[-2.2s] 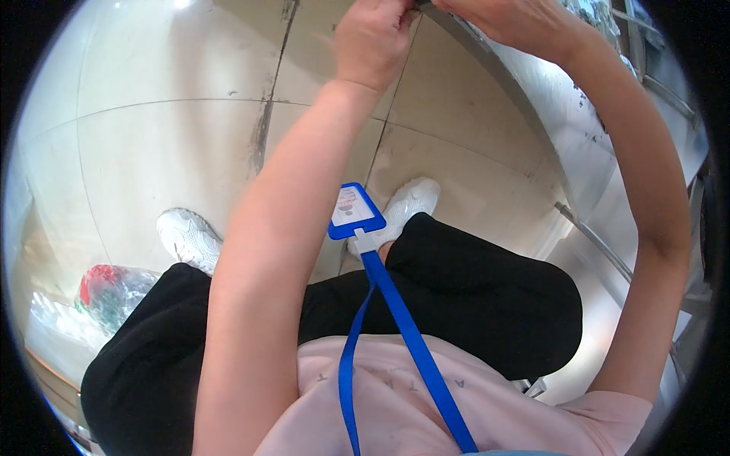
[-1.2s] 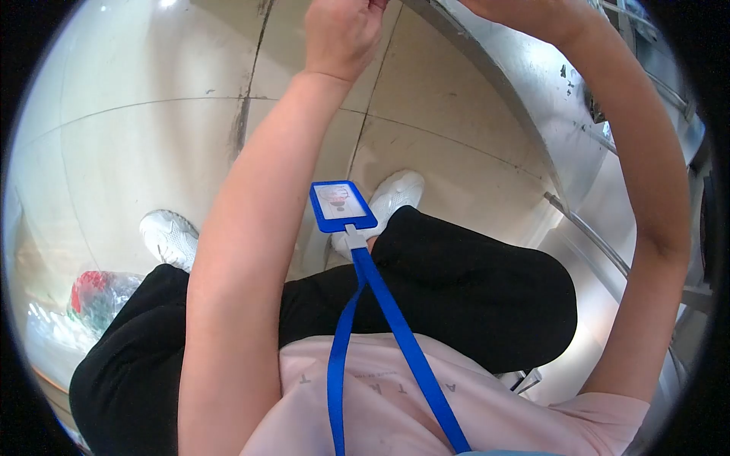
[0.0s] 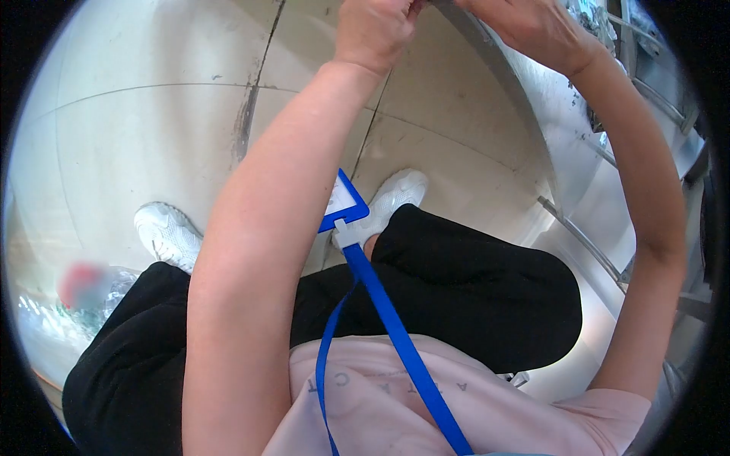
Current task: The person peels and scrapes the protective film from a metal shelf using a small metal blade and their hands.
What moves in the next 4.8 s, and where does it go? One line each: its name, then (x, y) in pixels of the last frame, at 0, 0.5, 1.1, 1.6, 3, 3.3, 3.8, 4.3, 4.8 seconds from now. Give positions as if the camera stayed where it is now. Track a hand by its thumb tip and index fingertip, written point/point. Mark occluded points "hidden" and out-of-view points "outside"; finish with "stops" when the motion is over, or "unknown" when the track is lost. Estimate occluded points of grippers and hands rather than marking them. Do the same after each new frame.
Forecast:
small metal blade: hidden hidden hidden (442, 6) (455, 19) (462, 28) (498, 68) (532, 34) (477, 19)
left hand: outside (438, 30)/(437, 28) (421, 1)/outside (426, 8)/(423, 4) (436, 20)/(436, 17) (441, 30)/(442, 27) (470, 76)/(471, 70) (515, 52)/(508, 46) (445, 24)/(444, 17)
right hand: (482, 11)/(484, 6) (505, 43)/(509, 38) (477, 11)/(488, 9) (480, 19)/(489, 16) (489, 39)/(495, 33) (496, 46)/(496, 35) (536, 60)/(532, 51) (559, 46)/(550, 33) (571, 6)/outside

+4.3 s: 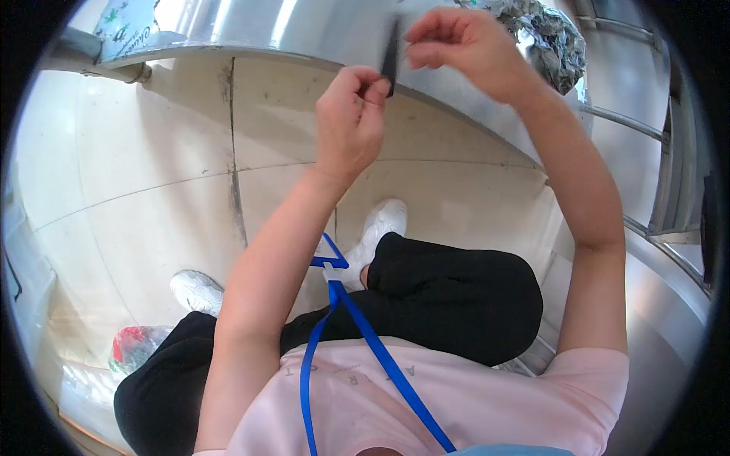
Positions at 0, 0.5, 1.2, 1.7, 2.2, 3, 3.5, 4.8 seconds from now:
small metal blade: (391, 55) (355, 63) (357, 80) (369, 83) (379, 85) (353, 80) (357, 80) (338, 34)
left hand: (381, 82)/(375, 79) (332, 83)/(330, 77) (345, 86)/(345, 82) (341, 82)/(339, 81) (365, 95)/(364, 89) (346, 84)/(346, 80) (348, 89)/(347, 84) (341, 53)/(337, 56)
right hand: (417, 51)/(408, 42) outside (384, 86)/(389, 85) (374, 79)/(375, 78) (408, 94)/(409, 90) (373, 80)/(375, 77) (380, 79)/(389, 77) (473, 5)/outside

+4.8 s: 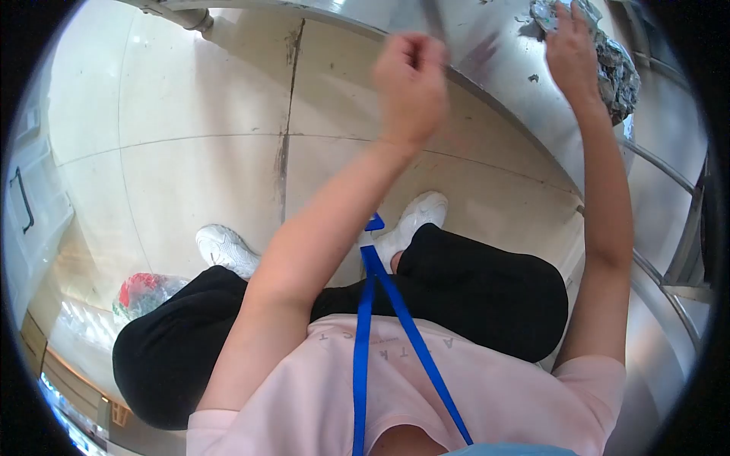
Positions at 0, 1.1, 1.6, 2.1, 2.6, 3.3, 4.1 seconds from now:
small metal blade: (433, 23) (352, 3) (406, 68) (386, 42) (383, 44) stops
left hand: (434, 41)/(427, 43) (354, 36)/(349, 36) (384, 85)/(380, 73) (368, 43)/(362, 40) (366, 39)/(361, 38) (363, 43)/(357, 42) (356, 39)/(352, 37)
right hand: (553, 26)/(551, 12) (487, 30)/(492, 11) (432, 51)/(430, 71) (408, 47)/(401, 62) (406, 49)/(396, 64) (405, 46)/(393, 61) (400, 43)/(389, 57)

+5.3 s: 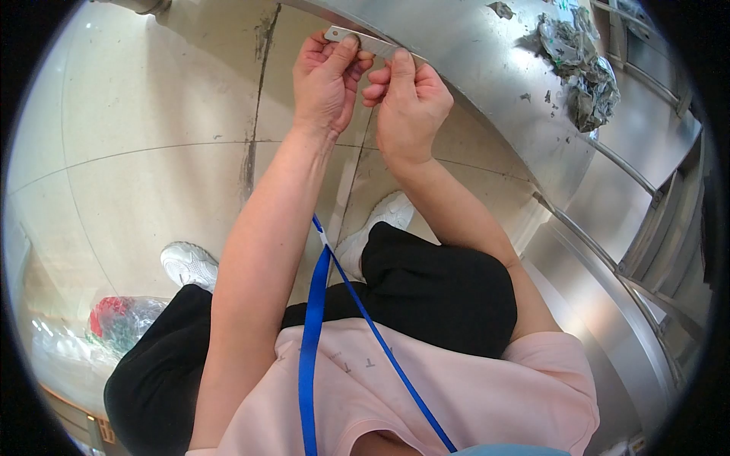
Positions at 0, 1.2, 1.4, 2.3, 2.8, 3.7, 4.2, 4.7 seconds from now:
small metal blade: (373, 44) (481, 24) stops
left hand: (347, 40)/(340, 32) (387, 43)/(388, 51) (381, 46)/(377, 55) (343, 27)/(354, 39) (360, 25)/(357, 33) (270, 17)/(308, 23) (449, 41)/(466, 43) (536, 89)/(540, 75)
right hand: (401, 49)/(383, 64) (513, 54)/(494, 59) (428, 64)/(409, 69) (347, 88)/(339, 98) (397, 55)/(377, 56) (259, 83)/(262, 75) (449, 88)/(457, 45) (538, 104)/(545, 91)

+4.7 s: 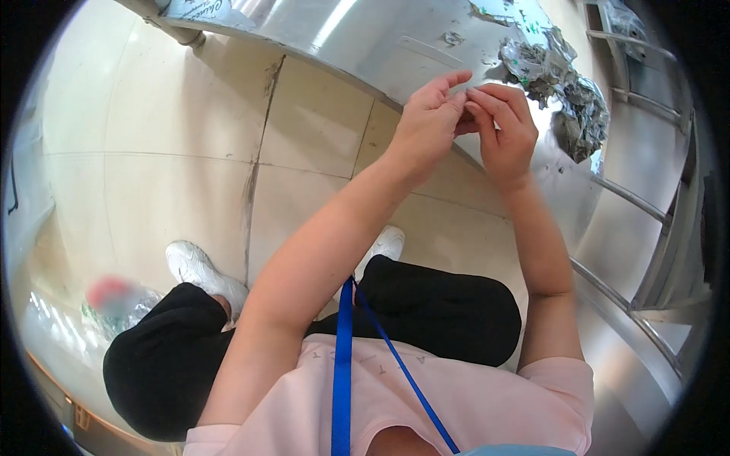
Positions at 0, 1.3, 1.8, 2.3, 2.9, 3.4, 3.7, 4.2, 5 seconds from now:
small metal blade: (429, 51) (398, 69) (375, 100) (355, 89) (350, 81) (343, 78) (340, 77) (337, 77) (316, 67)
left hand: (462, 90)/(473, 81) (367, 69)/(337, 76) (337, 100)/(333, 99) (316, 86)/(317, 86) (333, 77)/(326, 77) (325, 74)/(321, 74) (322, 73)/(318, 75) (318, 72)/(315, 75) (298, 64)/(296, 67)
right hand: (471, 105)/(472, 90) (545, 38)/(541, 18) (440, 68)/(445, 64) (369, 97)/(379, 103) (364, 86)/(367, 100) (357, 81)/(362, 98) (355, 81)/(361, 96) (351, 79)/(358, 92) (325, 65)/(334, 78)

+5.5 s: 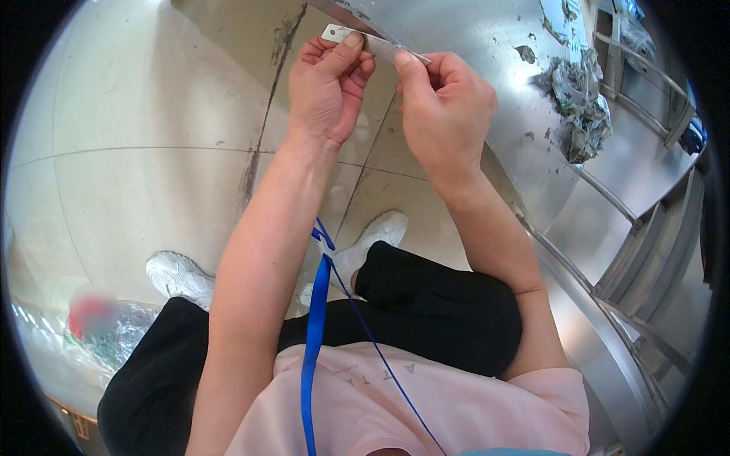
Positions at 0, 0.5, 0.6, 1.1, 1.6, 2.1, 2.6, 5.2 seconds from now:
small metal blade: (376, 46) (363, 36) (362, 34) (350, 25) (338, 15) (322, 4) (312, 1) hidden
left hand: (349, 35)/(342, 40) (338, 29)/(335, 35) (336, 28)/(332, 34) (324, 20)/(318, 26) (313, 11)/(308, 17) (296, 2)/(295, 9) (284, 1)/(283, 3) unknown
right hand: (404, 55)/(407, 73) (392, 44)/(398, 63) (391, 42)/(397, 61) (378, 32)/(387, 50) (367, 20)/(378, 39) (349, 8)/(362, 27) (339, 12)/(367, 23) unknown

